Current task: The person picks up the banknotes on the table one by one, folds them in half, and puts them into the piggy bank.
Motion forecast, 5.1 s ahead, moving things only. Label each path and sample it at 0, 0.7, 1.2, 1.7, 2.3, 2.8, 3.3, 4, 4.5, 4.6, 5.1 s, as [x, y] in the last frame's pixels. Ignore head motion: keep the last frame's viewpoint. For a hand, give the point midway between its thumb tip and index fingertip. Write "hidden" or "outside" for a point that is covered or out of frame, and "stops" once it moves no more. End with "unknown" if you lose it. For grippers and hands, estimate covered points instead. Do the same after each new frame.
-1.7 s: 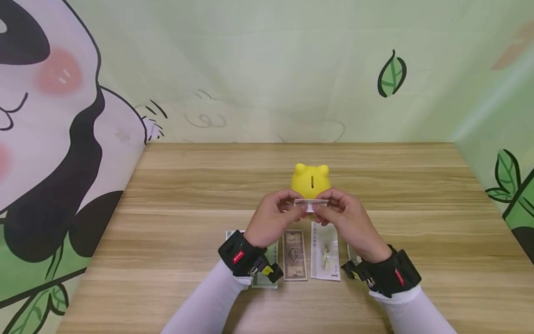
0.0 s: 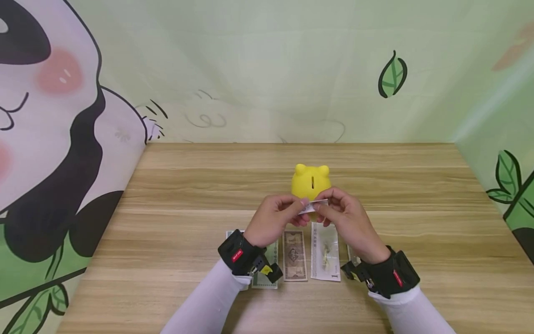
left hand: [302, 204] [302, 203] [303, 206] [304, 206] [306, 207] [305, 213] [297, 211] [303, 216] [300, 211] [298, 209] [296, 207]

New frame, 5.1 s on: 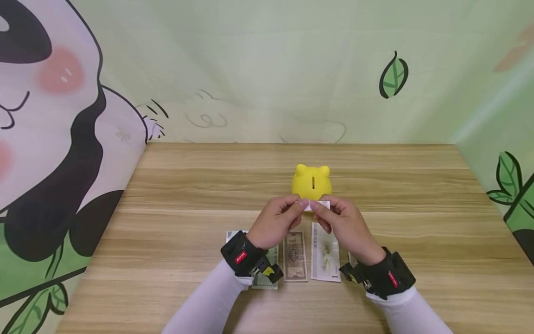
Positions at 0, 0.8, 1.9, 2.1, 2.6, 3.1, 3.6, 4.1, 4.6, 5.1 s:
white banknote with a green motif: [313, 205] [312, 199] [336, 204] [332, 202] [326, 198] [320, 185] [313, 179] [313, 178] [315, 178] hidden
left hand: [297, 208] [295, 200] [309, 182] stops
right hand: [308, 208] [318, 197] [336, 198] [332, 198] [325, 194] [314, 176] [305, 169] [305, 167] [303, 172] [301, 180]

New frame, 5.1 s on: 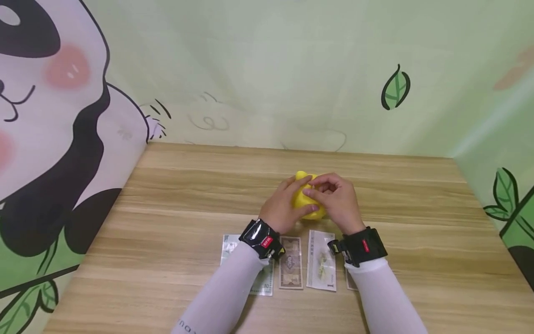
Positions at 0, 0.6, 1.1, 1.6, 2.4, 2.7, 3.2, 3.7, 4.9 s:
left hand: [309, 189] [309, 189] [308, 189] [309, 189] [308, 189] [308, 189] [308, 188] [323, 197] [344, 229]
right hand: [301, 186] [304, 186] [305, 186] [305, 189] [307, 187] [308, 187] [309, 186] [330, 194] [365, 240]

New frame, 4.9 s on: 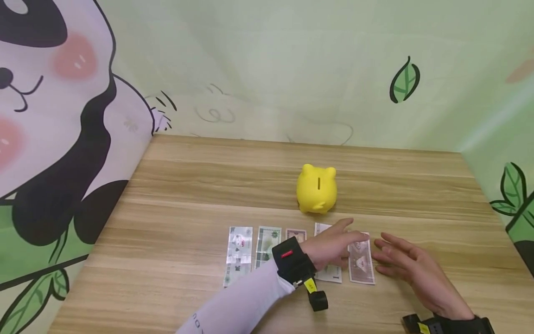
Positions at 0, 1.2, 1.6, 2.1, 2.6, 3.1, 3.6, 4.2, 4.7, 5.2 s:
brown banknote: [360, 258] [365, 255] [365, 250] [352, 223] [321, 196] [318, 187] [325, 194] [323, 195] [322, 191] [331, 187]
left hand: [350, 222] [351, 223] [352, 223] [334, 197] [308, 175] [298, 180] [306, 183] [309, 185] stops
right hand: [371, 233] [373, 233] [373, 229] [360, 208] [324, 193] [319, 188] [322, 186] [322, 186] [323, 186] [329, 182]

